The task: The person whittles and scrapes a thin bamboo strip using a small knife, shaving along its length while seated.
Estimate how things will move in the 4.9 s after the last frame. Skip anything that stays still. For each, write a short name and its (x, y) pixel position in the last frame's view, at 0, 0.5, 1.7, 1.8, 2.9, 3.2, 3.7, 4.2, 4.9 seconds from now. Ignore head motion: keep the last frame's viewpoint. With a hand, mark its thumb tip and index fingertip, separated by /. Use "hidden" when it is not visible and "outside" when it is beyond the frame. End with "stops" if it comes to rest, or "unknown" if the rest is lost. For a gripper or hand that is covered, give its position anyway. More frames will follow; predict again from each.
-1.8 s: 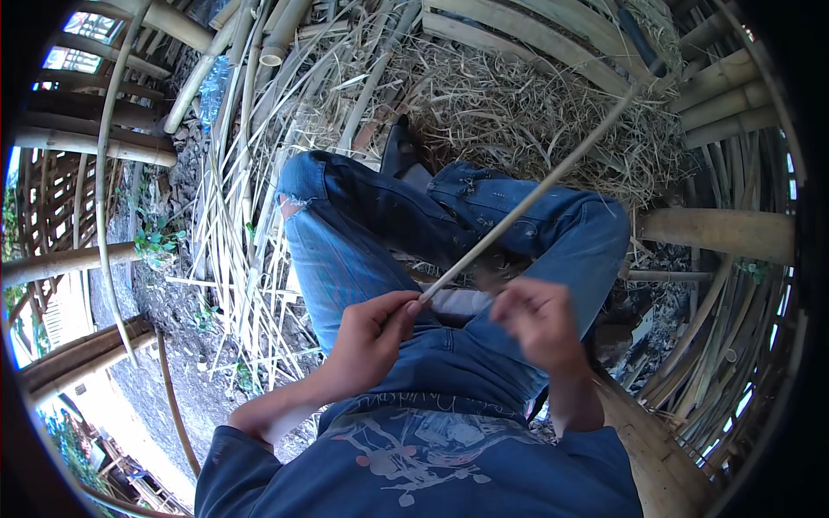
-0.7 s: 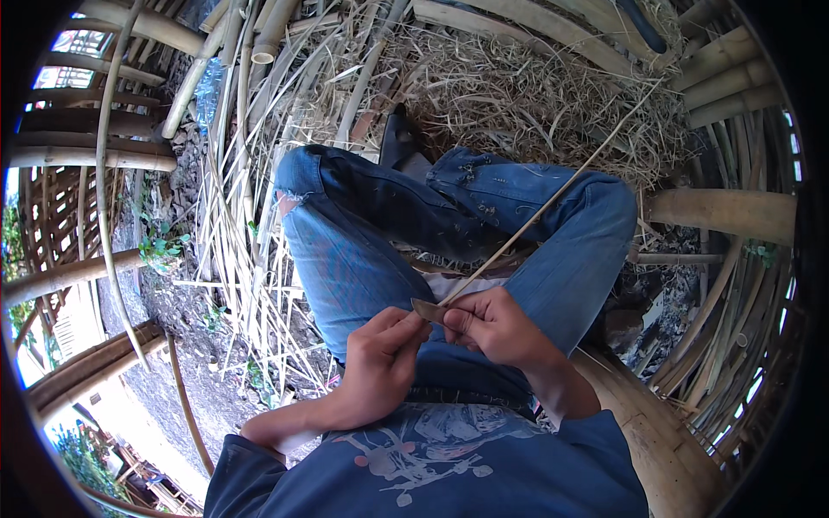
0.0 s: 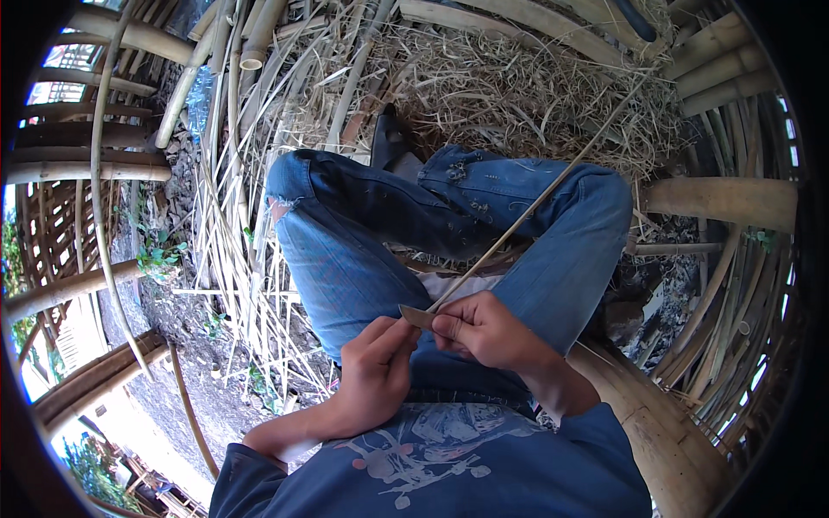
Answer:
thin bamboo strip: (528, 212) (517, 226) (501, 234) (502, 235) (501, 220) (509, 215) (504, 210) (509, 184) (506, 224)
small knife with green handle: (422, 319) (500, 239) (516, 222) (523, 221) (567, 159) (580, 156) (614, 138) (599, 181) (548, 201)
left hand: (411, 337)/(418, 324) (405, 341)/(412, 327) (382, 354)/(391, 340) (380, 354)/(389, 340) (362, 353)/(370, 341) (362, 353)/(370, 341) (349, 355)/(357, 343) (355, 335)/(366, 328) (438, 285)/(446, 264)
right hand: (434, 323)/(442, 347) (510, 249)/(507, 274) (511, 248)/(510, 272) (520, 239)/(520, 263) (567, 173)/(565, 184) (581, 165)/(579, 175) (606, 147)/(602, 162) (613, 148)/(587, 153) (522, 203)/(509, 209)

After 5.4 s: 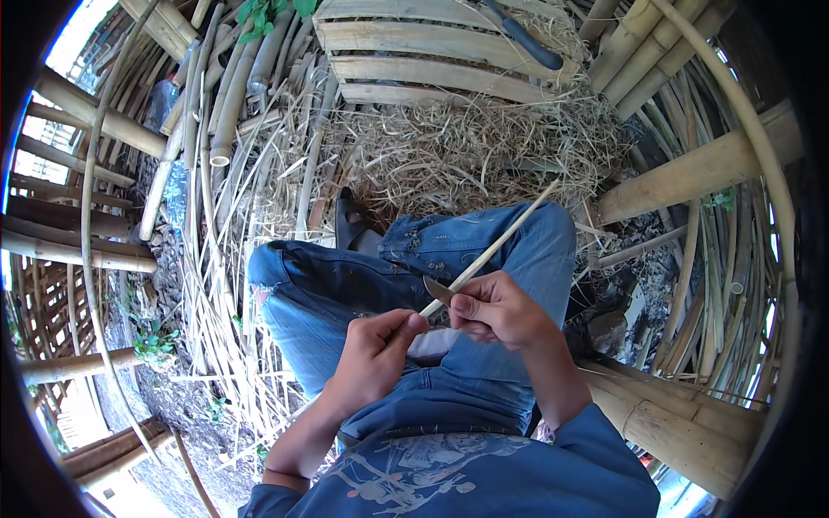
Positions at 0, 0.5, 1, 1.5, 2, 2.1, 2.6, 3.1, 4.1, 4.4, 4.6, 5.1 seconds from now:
thin bamboo strip: (460, 281) (423, 306) (424, 337) (403, 342) (415, 344) (418, 340) (444, 312) (449, 295) (448, 297) (444, 298) (444, 295) (432, 300)
small knife with green handle: (443, 294) (486, 270) (438, 323) (509, 259) (437, 332) (447, 322) (444, 335) (440, 335) (431, 340) (435, 331) (448, 312) (419, 348)
left hand: (416, 319)/(424, 325) (390, 344)/(395, 349) (402, 365)/(401, 364) (378, 365)/(378, 366) (398, 357)/(400, 375) (403, 354)/(405, 374) (426, 335)/(435, 336) (424, 339)/(433, 343) (421, 347)/(429, 358) (421, 358)/(425, 360) (419, 354)/(427, 349) (406, 360)/(411, 362)
right hand: (452, 299)/(454, 323) (494, 279)/(496, 306) (448, 323)/(460, 352) (506, 269)/(504, 298) (443, 338)/(440, 350) (443, 335)/(438, 342) (462, 335)/(457, 329) (436, 337)/(458, 334) (435, 342)/(452, 344) (430, 337)/(455, 337) (444, 315)/(467, 316) (416, 352)/(438, 349)

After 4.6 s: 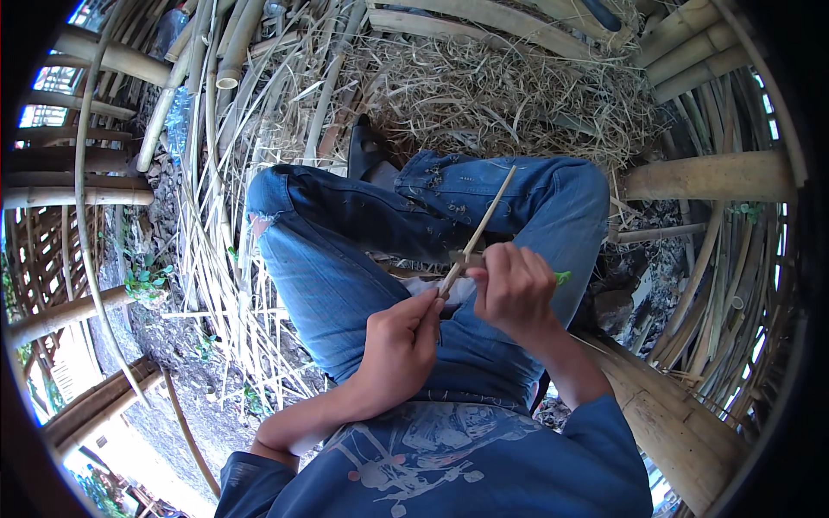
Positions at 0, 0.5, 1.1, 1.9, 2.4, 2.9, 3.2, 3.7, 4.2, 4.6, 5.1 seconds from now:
thin bamboo strip: (473, 242) (459, 246) (452, 249) (413, 293) (415, 234) (377, 80) (374, 44) (383, 19) (380, 67) (356, 123) outside
small knife with green handle: (474, 262) (437, 299) (454, 279) hidden hidden hidden hidden hidden hidden hidden hidden
left hand: (437, 306)/(445, 301) (421, 311)/(426, 313) (418, 317)/(425, 313) (394, 306)/(394, 285) (188, 271)/(187, 264) (140, 263)/(154, 272) (144, 251)/(161, 268) (146, 247)/(166, 267) (143, 247)/(152, 259) (116, 262)/(115, 257) (124, 254)/(131, 245)
right hand: (470, 265)/(494, 269) (434, 303)/(457, 302) (451, 277)/(478, 281) (572, 262)/(564, 265) (710, 232)/(708, 221) (682, 218)/(682, 216) (662, 205)/(661, 206) (672, 204)/(670, 209) (688, 215)/(686, 219) (695, 220)/(697, 222) (684, 212)/(684, 214)

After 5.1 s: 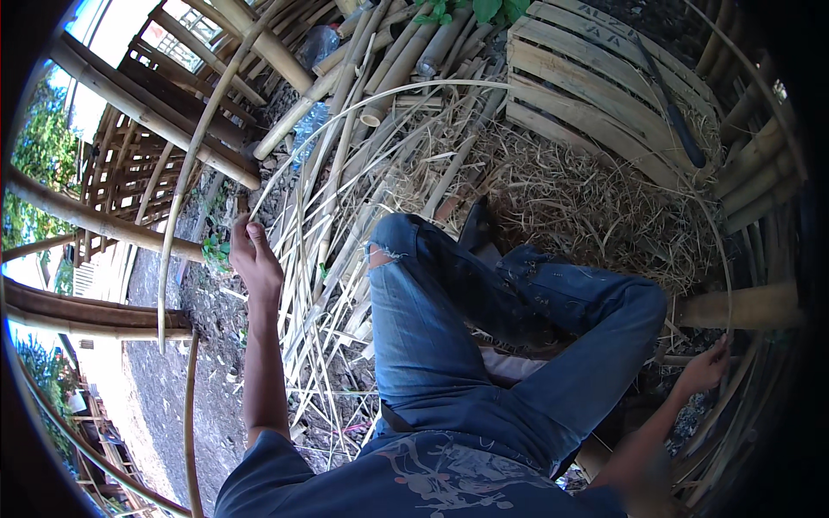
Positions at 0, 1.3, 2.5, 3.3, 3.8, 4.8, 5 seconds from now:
thin bamboo strip: (531, 91) (527, 305) (603, 291) (598, 297) (602, 304) (583, 326) (588, 329)
small knife with green handle: hidden hidden (510, 370) (490, 380) (494, 382) (570, 332) (519, 374)
left hand: (251, 222)/(251, 217) (383, 293)/(379, 245) (501, 373)/(519, 367) (485, 388)/(501, 380) (485, 390)/(500, 384) (475, 406)/(491, 402) (478, 406)/(495, 400)
right hand: (723, 337)/(723, 340) (728, 347)/(729, 338) (518, 372)/(505, 379) (506, 380)/(498, 396) (506, 383)/(499, 399) (576, 340)/(569, 360) (529, 378)/(522, 394)

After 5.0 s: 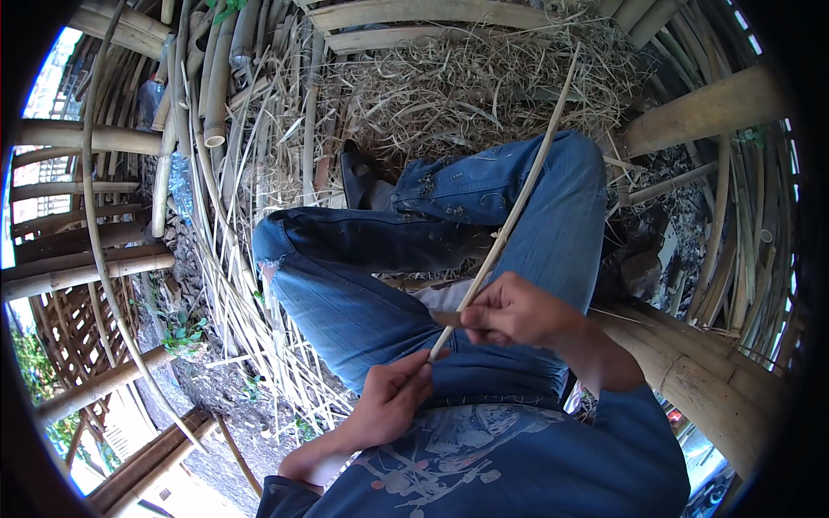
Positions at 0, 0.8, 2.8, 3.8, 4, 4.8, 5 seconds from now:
thin bamboo strip: (509, 224) (496, 199) (492, 196) (486, 227) (492, 236) (446, 190) (497, 190)
small knife with green handle: (449, 317) (426, 338) (432, 336) (517, 196) (545, 158) (432, 291) (411, 321)
left hand: (428, 369)/(447, 351) (418, 350)/(431, 340) (419, 336)/(437, 360) (417, 355)/(431, 387) (415, 366)/(428, 395) (401, 325)/(419, 323) (412, 339)/(419, 332)
right hand: (462, 316)/(465, 336) (439, 342)/(438, 345) (444, 335)/(442, 338) (529, 192)/(525, 200) (552, 159)/(548, 171) (452, 296)/(450, 303) (423, 324)/(420, 331)

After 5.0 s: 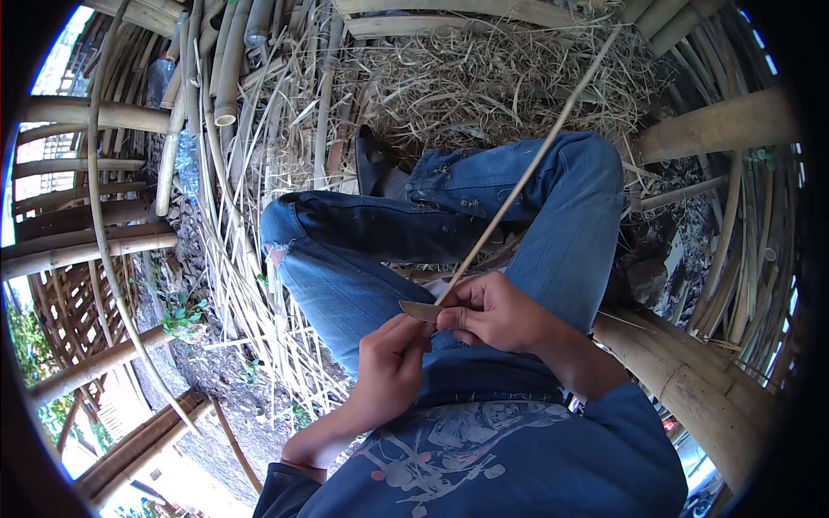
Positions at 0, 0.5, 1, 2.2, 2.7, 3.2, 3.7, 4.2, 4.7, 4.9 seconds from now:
thin bamboo strip: (521, 185) (515, 199) (517, 210) (509, 211) (491, 223) (484, 219) (481, 208) (428, 182) (475, 183) (479, 214)
small knife with green handle: (426, 312) (451, 301) (554, 168) (558, 150) (547, 161) (545, 163) (541, 137) (502, 196) (441, 283) (485, 204)
left hand: (425, 331)/(432, 324) (426, 340)/(432, 323) (425, 353)/(427, 336) (423, 359)/(431, 345) (381, 362)/(390, 348) (382, 363)/(390, 348) (388, 364)/(397, 348) (384, 339)/(402, 338) (419, 334)/(433, 328) (428, 350)/(439, 343)
right hand: (438, 316)/(434, 323) (463, 304)/(460, 311) (550, 187)/(550, 200) (556, 152)/(555, 168) (556, 163)/(558, 175) (538, 166)/(561, 166) (575, 123)/(587, 125) (545, 196)/(549, 206) (449, 285)/(475, 282) (486, 218)/(508, 224)

